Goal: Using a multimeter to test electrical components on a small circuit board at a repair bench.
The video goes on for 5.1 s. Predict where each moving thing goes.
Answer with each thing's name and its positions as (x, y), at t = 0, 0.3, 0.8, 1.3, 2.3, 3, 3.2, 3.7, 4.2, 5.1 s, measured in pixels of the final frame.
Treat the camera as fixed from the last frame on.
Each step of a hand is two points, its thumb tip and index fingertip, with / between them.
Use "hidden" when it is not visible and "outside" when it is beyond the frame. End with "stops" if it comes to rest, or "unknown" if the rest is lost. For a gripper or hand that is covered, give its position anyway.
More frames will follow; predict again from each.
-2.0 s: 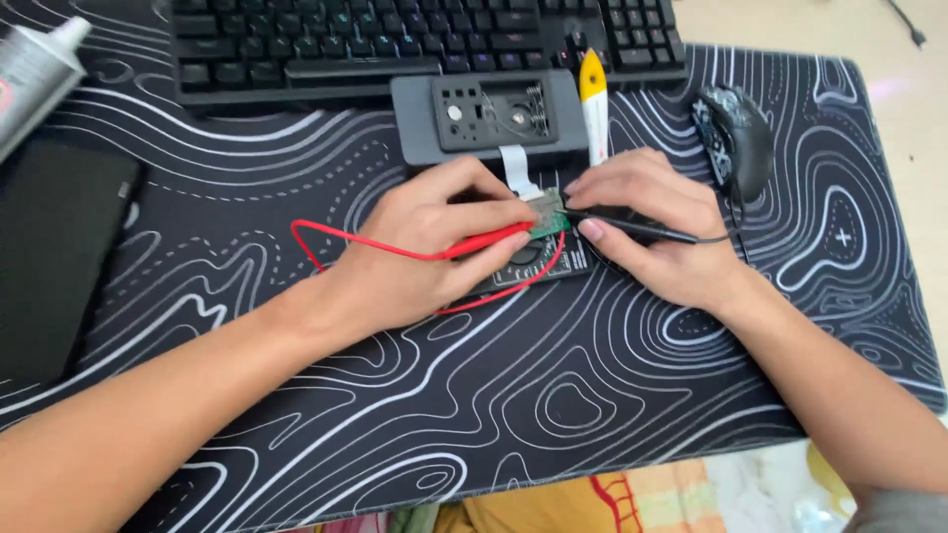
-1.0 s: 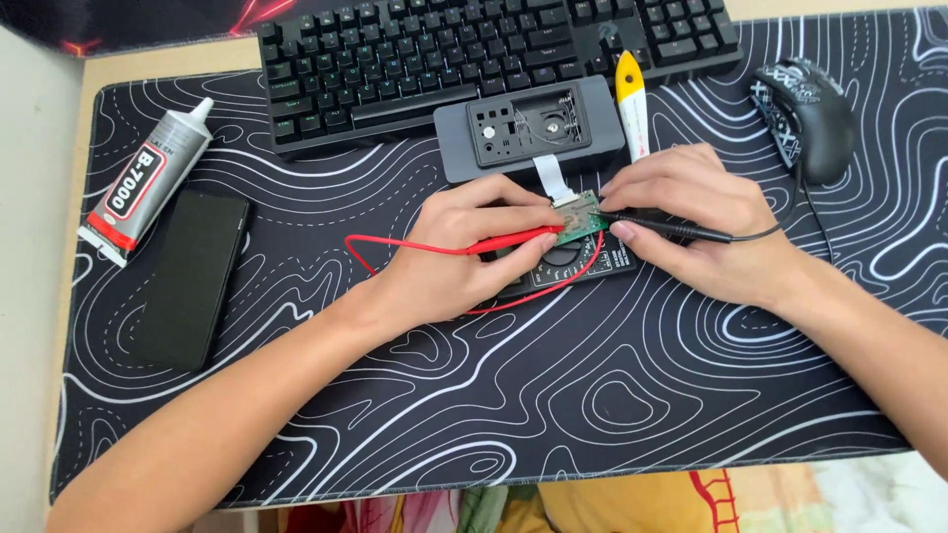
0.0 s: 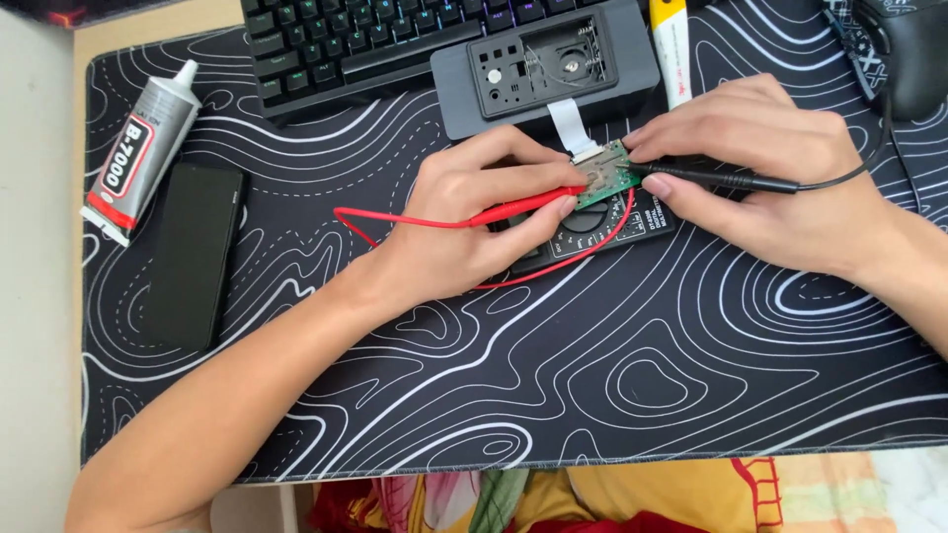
black multimeter probe: (717, 176) (718, 175) (712, 179) (708, 190) (791, 143) (725, 117) (726, 120) (721, 134) (731, 130) (683, 138)
brush with yellow and white handle: (674, 56) (674, 56) (674, 56) (674, 56) (674, 56) (668, 85) (664, 87) (672, 81) (673, 76) (668, 69)
right hand: (645, 188)/(639, 163) (644, 183)/(640, 157) (644, 179)/(634, 149) (642, 191)/(630, 166) (721, 106)/(684, 77) (659, 151)/(691, 114) (667, 150)/(690, 113) (666, 145)/(701, 136) (668, 134)/(704, 132) (625, 262)/(610, 141)

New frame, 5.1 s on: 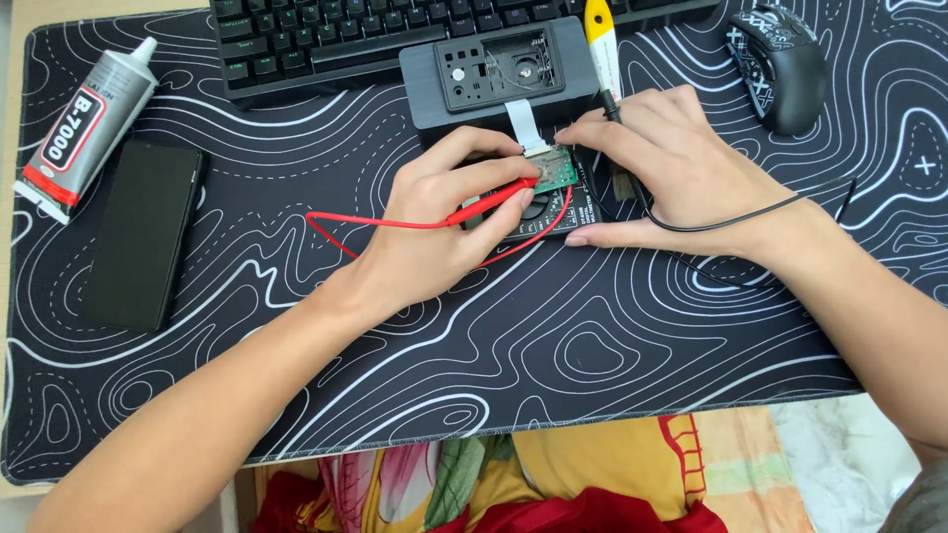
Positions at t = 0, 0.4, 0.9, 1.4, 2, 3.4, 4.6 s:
black multimeter probe: (621, 141) (645, 147) (653, 154) (646, 155) (643, 156) stops
right hand: (574, 248)/(561, 141) (662, 148)/(582, 126) (605, 163)/(582, 147) (596, 170)/(590, 156) (587, 171)/(592, 156) (574, 176)/(580, 164) (580, 174)/(586, 161)

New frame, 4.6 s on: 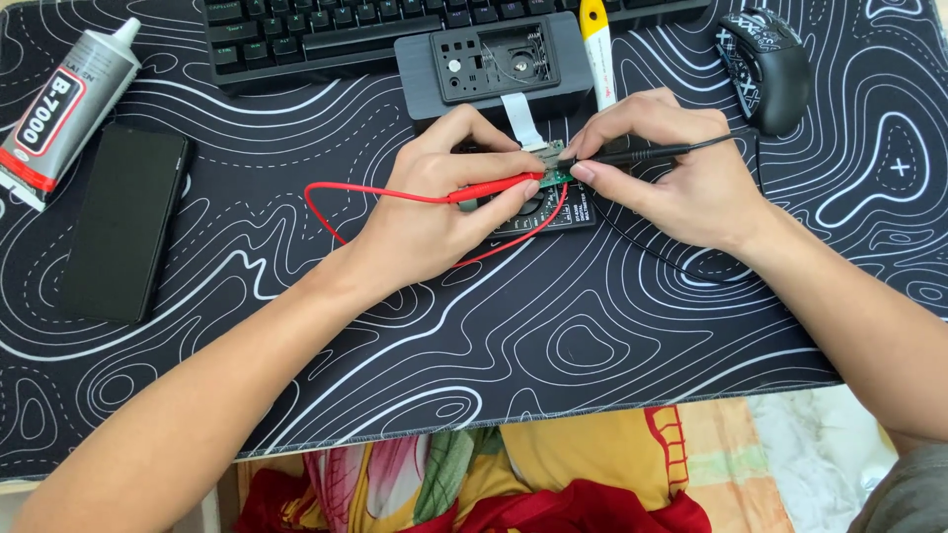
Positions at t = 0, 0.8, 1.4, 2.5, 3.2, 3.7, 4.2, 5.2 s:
left hand: (533, 183)/(545, 163) (530, 180)/(537, 169) (529, 184)/(544, 165) (532, 178)/(549, 161) (528, 179)/(544, 166) (533, 180)/(547, 161) (529, 180)/(545, 167) (513, 180)/(530, 171)

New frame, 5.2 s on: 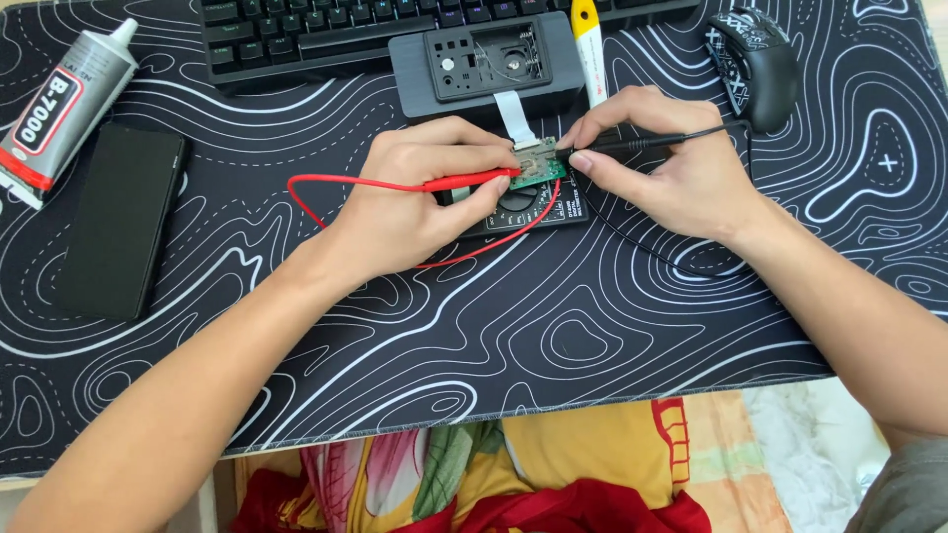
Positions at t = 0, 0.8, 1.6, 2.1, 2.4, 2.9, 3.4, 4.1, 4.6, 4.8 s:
black multimeter probe: (627, 145) (627, 145) (626, 144) (627, 145) (690, 97) (723, 45) (735, 33) (735, 32) (670, 119) (627, 153)
right hand: (575, 155)/(577, 146) (574, 156)/(569, 140) (574, 158)/(568, 140) (568, 155)/(560, 138) (625, 110)/(620, 98) (675, 51)/(675, 48) (706, 34)/(708, 2) (706, 25)/outside (613, 123)/(614, 101) (578, 166)/(574, 147)

